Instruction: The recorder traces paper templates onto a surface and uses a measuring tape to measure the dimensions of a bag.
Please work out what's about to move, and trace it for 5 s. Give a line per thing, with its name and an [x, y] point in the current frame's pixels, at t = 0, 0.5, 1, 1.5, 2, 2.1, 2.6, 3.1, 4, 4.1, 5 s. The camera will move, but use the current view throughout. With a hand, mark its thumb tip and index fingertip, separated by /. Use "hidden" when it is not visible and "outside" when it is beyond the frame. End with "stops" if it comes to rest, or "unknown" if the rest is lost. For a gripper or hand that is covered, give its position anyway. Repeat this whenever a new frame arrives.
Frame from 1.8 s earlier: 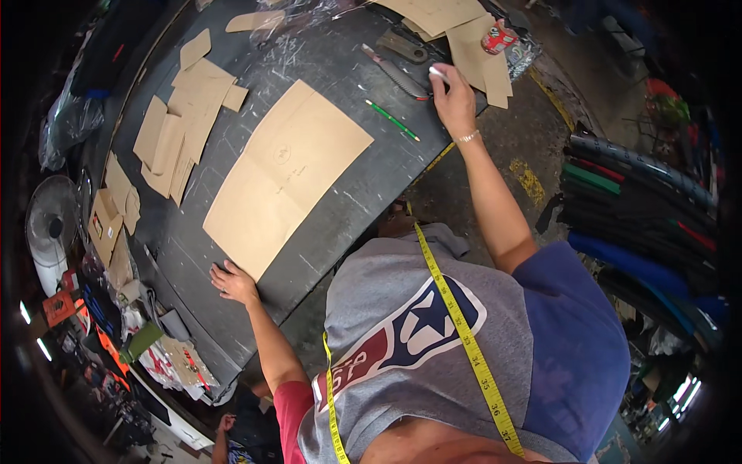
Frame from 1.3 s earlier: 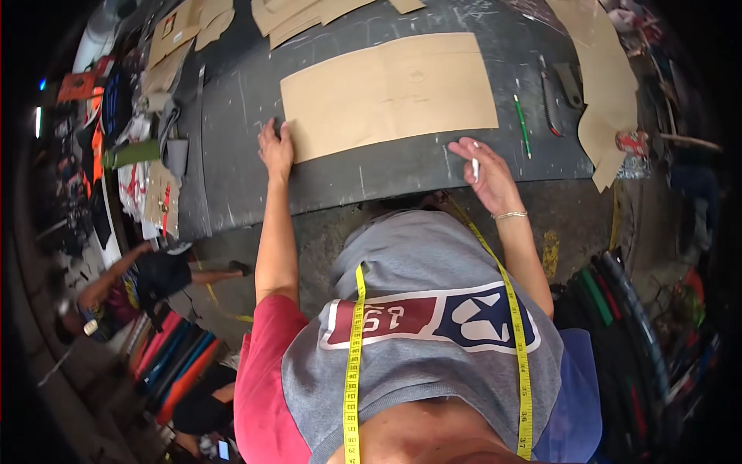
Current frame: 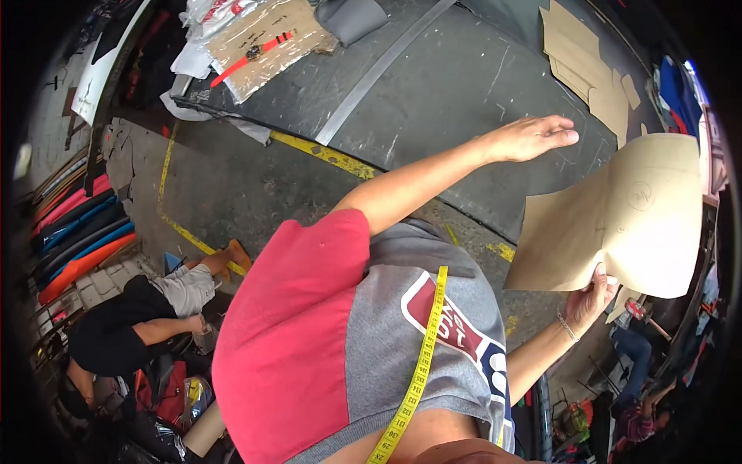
large rectangular brown paper template: [614, 220] [561, 234] [474, 146] [290, 90] [300, 94] [301, 99] [304, 103] [304, 104] [304, 88] [314, 80] [300, 77]
white marking pen: hidden hidden [490, 221] [333, 135] [345, 115] [344, 115] [344, 121] [342, 119] [324, 138] [323, 139] [312, 127]
left hand: [578, 138]/[570, 126] [499, 174]/[507, 141] [393, 134]/[408, 116] [268, 44]/[279, 34] [264, 57]/[282, 48] [266, 64]/[276, 55] [266, 73]/[271, 65] [263, 75]/[269, 68] [271, 73]/[272, 68] [273, 74]/[270, 68] [261, 74]/[269, 66]
right hand: [603, 266]/[608, 262] [541, 283]/[547, 246] [472, 218]/[469, 177] [309, 132]/[323, 125] [331, 111]/[334, 111] [332, 107]/[334, 107] [320, 119]/[342, 115] [321, 115]/[342, 113] [320, 138]/[328, 128] [318, 140]/[328, 133] [308, 128]/[318, 128]

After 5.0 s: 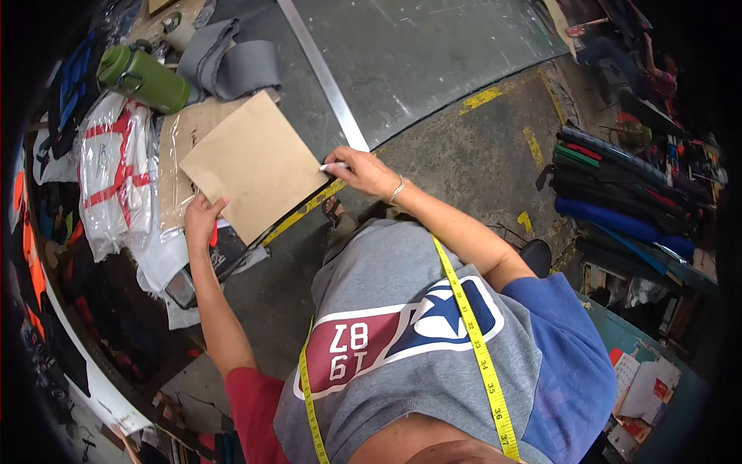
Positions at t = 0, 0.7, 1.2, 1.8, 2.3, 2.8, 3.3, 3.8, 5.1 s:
large rectangular brown paper template: [255, 165] [257, 161] [253, 168] [258, 166] [257, 146] [341, 128] [339, 116] [336, 111] [315, 189]
white marking pen: [333, 167] [339, 165] [340, 168] [342, 172] [390, 152] [435, 135] [423, 133] [426, 124] [446, 137]
left hand: [228, 198]/[223, 188] [232, 194]/[226, 187] [224, 200]/[217, 197] [232, 194]/[226, 188] [231, 180]/[226, 172] [306, 132]/[298, 132] [311, 128]/[302, 130] [311, 127]/[302, 126] [279, 163]/[284, 143]
right hand: [334, 170]/[335, 164] [341, 171]/[340, 161] [342, 175]/[340, 168] [343, 175]/[345, 168] [385, 155]/[386, 152] [432, 132]/[432, 129] [418, 132]/[421, 129] [423, 125]/[424, 118] [452, 153]/[444, 149]

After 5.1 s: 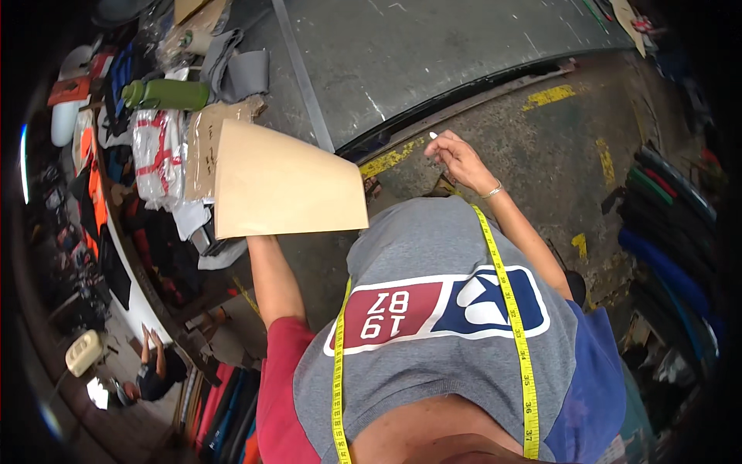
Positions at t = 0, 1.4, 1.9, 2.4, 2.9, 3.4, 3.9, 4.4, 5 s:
large rectangular brown paper template: [284, 183] [305, 81] [312, 87] [313, 137] [292, 143] [331, 110] [391, 62] [408, 59] [402, 61]
white marking pen: [434, 136] [350, 117] [413, 108] [382, 80] [370, 124] [408, 97] [459, 69] [490, 65] [488, 71]
left hand: [249, 164]/[262, 144] [247, 68]/[248, 71] [276, 111]/[288, 116] [280, 120]/[286, 121] [282, 130]/[274, 120] [281, 129]/[278, 127] [367, 93]/[363, 84] [387, 86]/[378, 77] [377, 88]/[368, 79]
right hand: [438, 154]/[431, 149] [344, 124]/[342, 123] [406, 117]/[401, 115] [372, 83]/[378, 84] [359, 160]/[361, 125] [394, 111]/[399, 94] [444, 71]/[448, 63] [480, 66]/[481, 60] [485, 72]/[488, 65]

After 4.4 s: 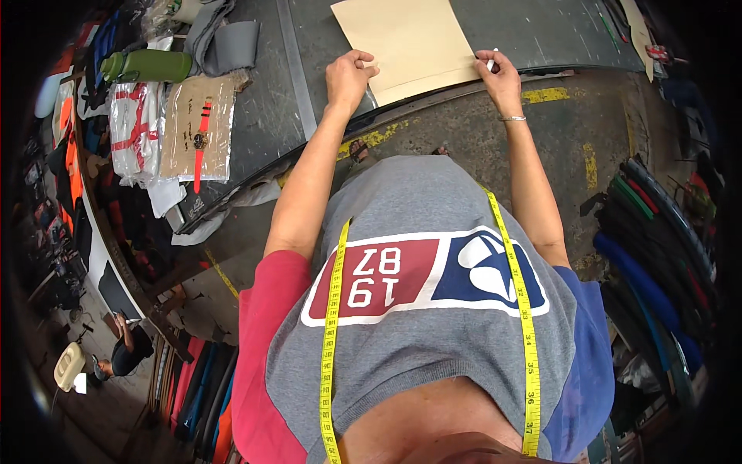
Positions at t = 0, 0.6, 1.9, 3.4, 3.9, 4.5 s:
large rectangular brown paper template: [406, 44] [420, 46] [518, 23] [561, 34] [559, 32] [565, 25]
white marking pen: [492, 61] [488, 68] [547, 73] [546, 60] [538, 59] [528, 59]
left hand: [380, 70]/[371, 60] [369, 71]/[360, 60] [465, 41]/[456, 30] [451, 46]/[441, 34] [452, 47]/[442, 34] [523, 81]/[518, 76]
right hand: [480, 61]/[482, 55] [485, 68]/[489, 61] [548, 71]/[544, 65] [540, 60]/[540, 53] [534, 63]/[530, 58] [534, 72]/[531, 71]

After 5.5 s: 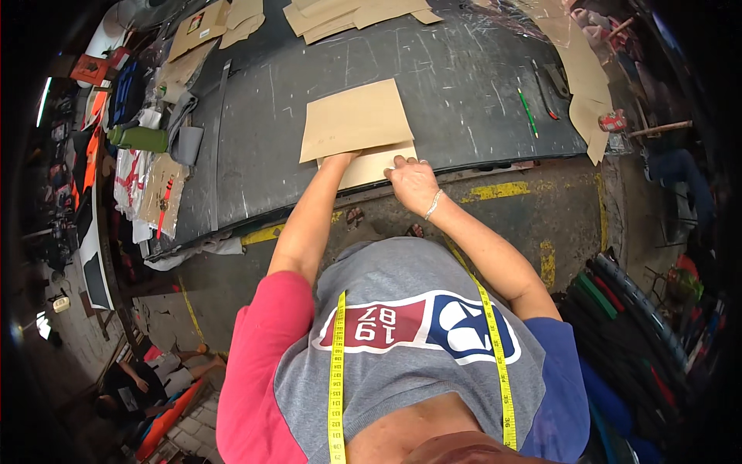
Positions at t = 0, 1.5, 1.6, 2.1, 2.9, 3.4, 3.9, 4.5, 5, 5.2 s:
large rectangular brown paper template: [359, 128] [356, 107] [351, 102] stops
white marking pen: hidden [394, 100] [410, 96] [429, 97] [427, 98] [411, 93] [377, 82] stops
left hand: [367, 129]/[360, 116] [373, 77]/[346, 58] [375, 78]/[348, 58] unknown
right hand: [402, 182]/[397, 177] [387, 108]/[391, 96] [397, 104]/[407, 90] [411, 101]/[425, 95] [412, 102]/[427, 96] [404, 94]/[410, 83] [377, 95]/[366, 82] [367, 99]/[368, 86] [356, 106]/[368, 86] [355, 106]/[370, 85]

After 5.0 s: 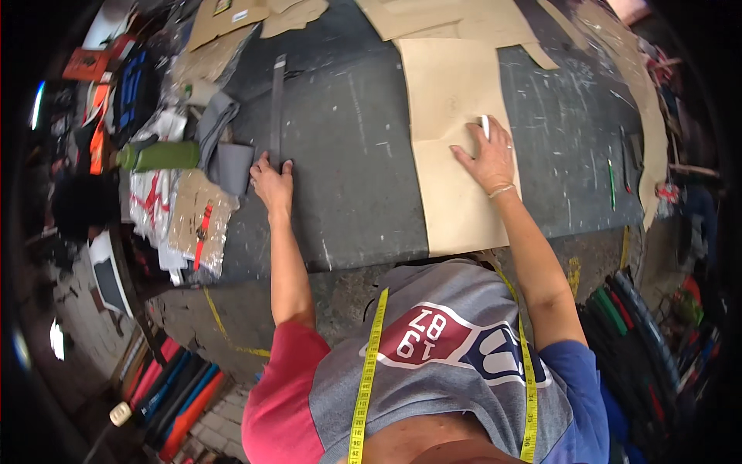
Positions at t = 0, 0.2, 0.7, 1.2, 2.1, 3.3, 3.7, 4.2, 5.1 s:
white marking pen: [486, 126] [482, 124] [482, 119] [628, 157] [473, 94] [511, 170] [507, 168] [534, 162] [639, 96]
gray-handled knife: [626, 160] [626, 160] [626, 160] [626, 160] [455, 99] [446, 105] stops
narrow curved brown paper template: hidden hidden hidden hidden hidden [406, 29] outside [417, 28] [552, 119]
left hand: [293, 158]/[274, 152] [425, 153]/[425, 143] [432, 128]/[437, 86] [421, 131]/[431, 85] [414, 110]/[421, 100] [409, 36]/[385, 34] [353, 9]/[345, 9] [419, 64]/[416, 58] [522, 124]/[517, 123]
right hand: [458, 147]/[474, 126] [457, 148]/[474, 125] [468, 144]/[476, 126] [614, 161]/[623, 157] [455, 115]/[466, 90] [488, 185]/[495, 174] [483, 183]/[491, 174] [495, 178]/[516, 155] [633, 111]/[632, 110]

